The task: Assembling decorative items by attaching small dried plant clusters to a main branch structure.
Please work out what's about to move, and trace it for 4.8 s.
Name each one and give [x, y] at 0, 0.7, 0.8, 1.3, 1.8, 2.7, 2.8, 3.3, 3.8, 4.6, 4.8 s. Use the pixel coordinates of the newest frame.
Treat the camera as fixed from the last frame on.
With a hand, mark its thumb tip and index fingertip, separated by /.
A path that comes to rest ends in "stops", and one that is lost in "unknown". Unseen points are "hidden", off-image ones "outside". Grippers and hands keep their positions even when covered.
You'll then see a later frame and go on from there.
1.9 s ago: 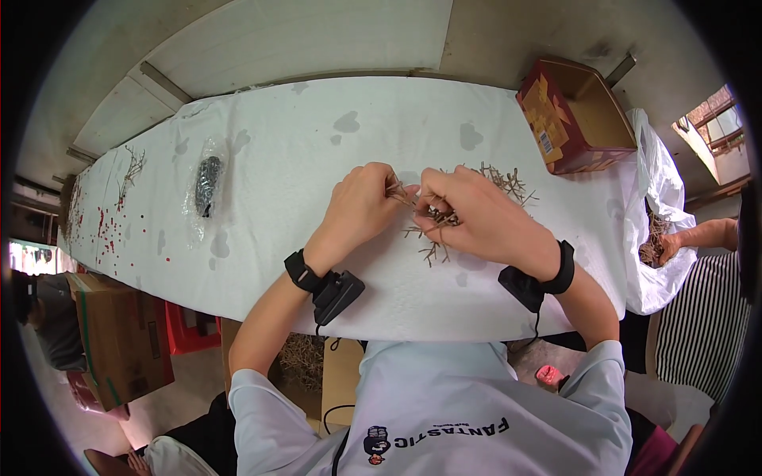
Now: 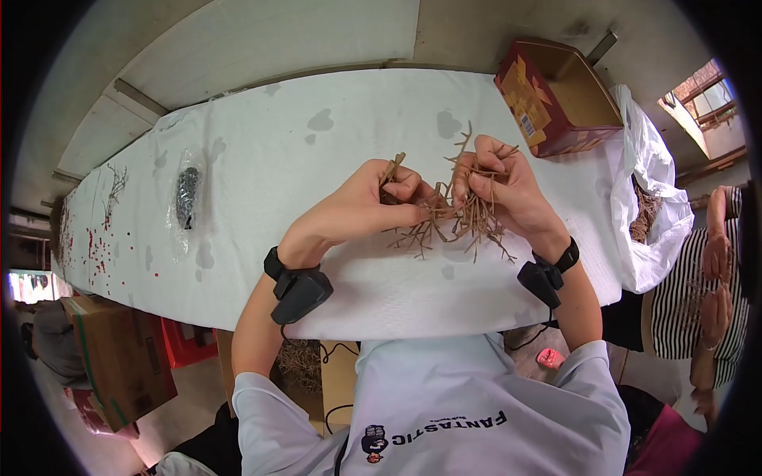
tangled brown branching stems: [470, 214] [486, 218] [487, 218] [490, 227] [506, 202] [448, 177] [442, 176] [449, 215] [479, 199] [474, 213] [480, 206]
bundle of short brown sprigs: [393, 184] [408, 205] [401, 201] [384, 191] [337, 160] [354, 158] [352, 160] [392, 192] [372, 184] [419, 222] [425, 223]
left hand: [437, 206]/[382, 193] [422, 215]/[406, 211] [412, 211]/[402, 208] [359, 191]/[360, 181] [370, 156]/[351, 173] [396, 158]/[354, 176] [394, 159]/[355, 177] [420, 206]/[419, 181] [382, 198]/[373, 193] [442, 241]/[440, 235] [443, 241]/[433, 238]
right hand: [472, 176]/[499, 172] [465, 192]/[506, 179] [472, 188]/[515, 178] [492, 197]/[532, 199] [527, 151]/[531, 169] [454, 190]/[452, 143] [449, 198]/[447, 152] [442, 204]/[444, 188] [472, 187]/[475, 179] [468, 160]/[453, 173] [476, 153]/[462, 167]

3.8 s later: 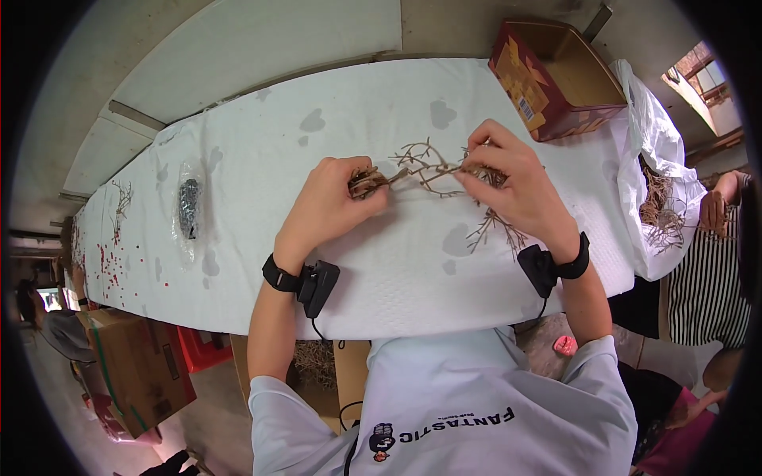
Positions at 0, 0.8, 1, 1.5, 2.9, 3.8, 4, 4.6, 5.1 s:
tangled brown branching stems: [476, 190] [470, 206] [476, 198] [501, 198] [488, 212] [471, 220] [470, 220] [460, 205] [488, 224]
bundle of short brown sprigs: [366, 182] [414, 219] [421, 218] [407, 223] [389, 160] [395, 163] [387, 162] [370, 166] [378, 169]
left hand: [376, 195]/[367, 191] [438, 237]/[437, 230] [440, 236]/[430, 234] [397, 227]/[399, 225] [442, 173]/[419, 182] [443, 180]/[404, 182] [439, 181]/[405, 181] [392, 163]/[371, 166] [393, 187]/[371, 175]
right hand: [467, 178]/[469, 170] [459, 150]/[446, 166] [468, 142]/[455, 158] [502, 134]/[494, 149] [487, 142]/[469, 158] [461, 175]/[452, 190] [457, 179]/[452, 192] [455, 197]/[458, 170] [470, 191]/[464, 200]

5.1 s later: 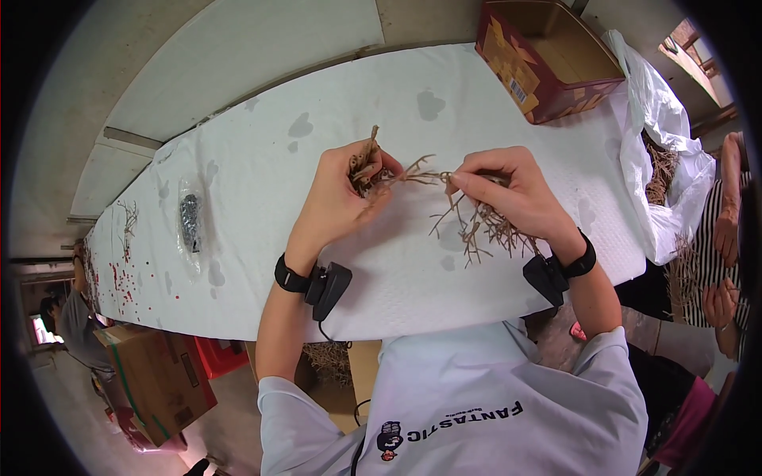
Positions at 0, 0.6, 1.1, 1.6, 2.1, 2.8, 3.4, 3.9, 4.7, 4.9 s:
tangled brown branching stems: [482, 217] [473, 212] [512, 209] [551, 204] [466, 199] [463, 205] [459, 211] [466, 209] [460, 234] [463, 234]
bundle of short brown sprigs: [366, 169] [361, 150] [386, 225] [288, 225] [343, 200] [403, 186] [421, 197] [423, 203] [395, 230] [385, 244]
left hand: [382, 185]/[358, 176] [365, 160]/[355, 154] [375, 221]/[373, 216] [311, 221]/[303, 216] [395, 206]/[372, 213] [425, 186]/[403, 184] [427, 199]/[414, 187] [418, 202]/[420, 189] [380, 245]/[397, 227] [373, 258]/[390, 241]
right hand: [461, 183]/[456, 193] [459, 191]/[461, 192] [510, 179]/[515, 187] [547, 153]/[547, 172] [465, 147]/[457, 157] [452, 161]/[446, 171] [450, 163]/[447, 170] [457, 156]/[457, 163] [452, 197]/[457, 198] [453, 204]/[457, 204]

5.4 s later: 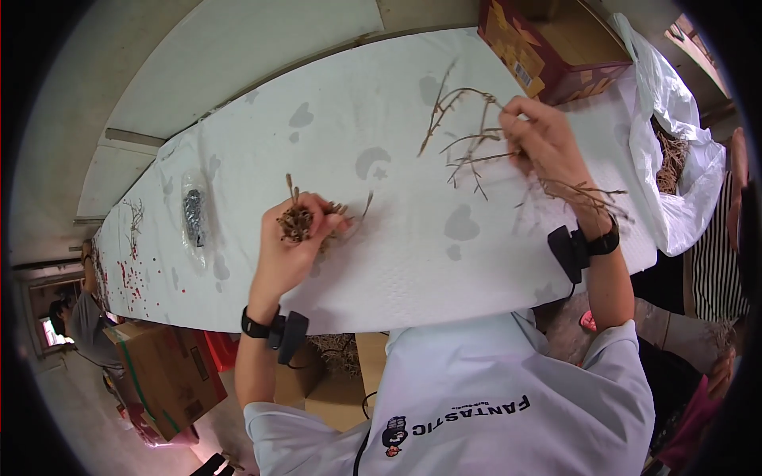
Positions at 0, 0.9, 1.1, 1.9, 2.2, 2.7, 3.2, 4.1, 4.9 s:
tangled brown branching stems: [494, 145] [476, 141] [481, 144] [489, 126] [482, 105] [493, 148] [529, 152] [468, 156] [443, 166]
bundle of short brown sprigs: [299, 221] [378, 189] [383, 205] [433, 176] [414, 175] [397, 211] [316, 218] [319, 166] [380, 184]
left hand: [332, 219]/[317, 230] [393, 208]/[371, 191] [381, 216]/[373, 193] [483, 186]/[455, 174] [458, 175]/[435, 168] [427, 209]/[413, 207] [347, 214]/[339, 195] [357, 157]/[350, 150] [420, 186]/[411, 172]
right hand: [510, 119]/[509, 131] [496, 121]/[486, 133] [498, 123]/[487, 133] [505, 124]/[492, 123] [494, 128]/[492, 129] [510, 136]/[505, 137] [547, 112]/[541, 133] [473, 118]/[459, 144] [444, 132]/[434, 156]

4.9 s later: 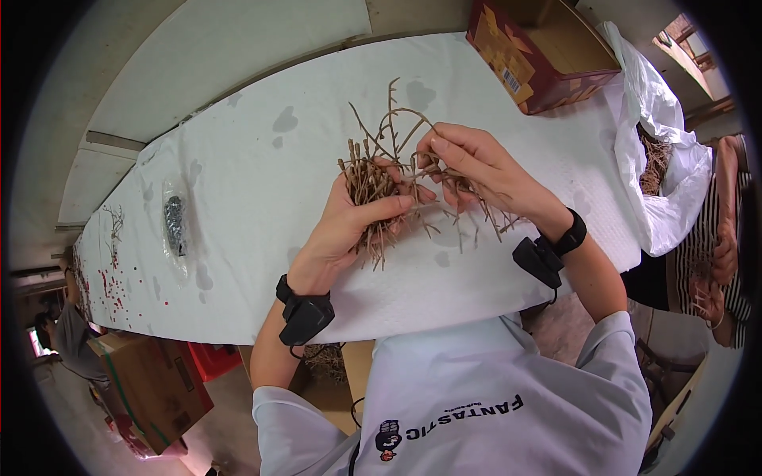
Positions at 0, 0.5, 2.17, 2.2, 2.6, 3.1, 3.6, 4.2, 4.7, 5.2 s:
tangled brown branching stems: [435, 173] [455, 168] [464, 169] [463, 169] [464, 163] [477, 142] [473, 131] [577, 101] [607, 205] hidden
bundle of short brown sprigs: [370, 190] [355, 188] [404, 172] [405, 173] [402, 166] [395, 168] [424, 185] [341, 163] [462, 191] [519, 219]
left hand: [411, 193]/[401, 178] [391, 190]/[387, 190] [438, 187]/[426, 164] [436, 187]/[424, 165] [397, 163]/[401, 149] [445, 182]/[420, 150] [451, 196]/[437, 184] [373, 163]/[367, 163] [476, 199]/[465, 191] [495, 233]/[489, 222]
right hand: [437, 138]/[425, 162] [449, 131]/[459, 155] [461, 127]/[459, 161] [460, 127]/[459, 160] [485, 112]/[477, 133] [499, 104]/[487, 126] [490, 105]/[478, 138] [589, 79]/[572, 93] [588, 210]/[600, 221] [584, 308]/[588, 327]

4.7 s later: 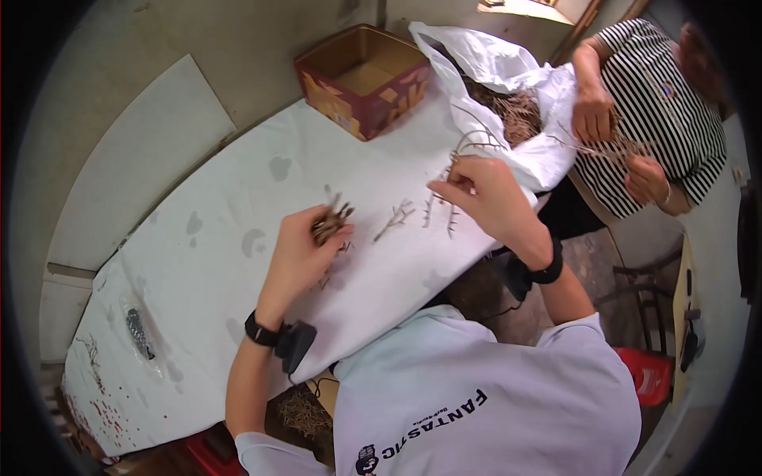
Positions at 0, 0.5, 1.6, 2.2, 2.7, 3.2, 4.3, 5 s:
bundle of short brown sprigs: [331, 226] [389, 226] hidden hidden hidden hidden hidden hidden
left hand: [343, 226]/[334, 225] [375, 246]/[366, 240] [278, 421]/[279, 425] [327, 311]/[327, 323] [284, 397]/[295, 408] outside [272, 235]/[274, 256] [276, 237]/[277, 260]
right hand: [441, 186]/[461, 189] [519, 271]/[533, 285] [463, 312]/[468, 304] [516, 129]/[517, 101] [520, 117]/[512, 101] [519, 93]/[514, 92] [513, 122]/[508, 103] [518, 33]/[519, 17]

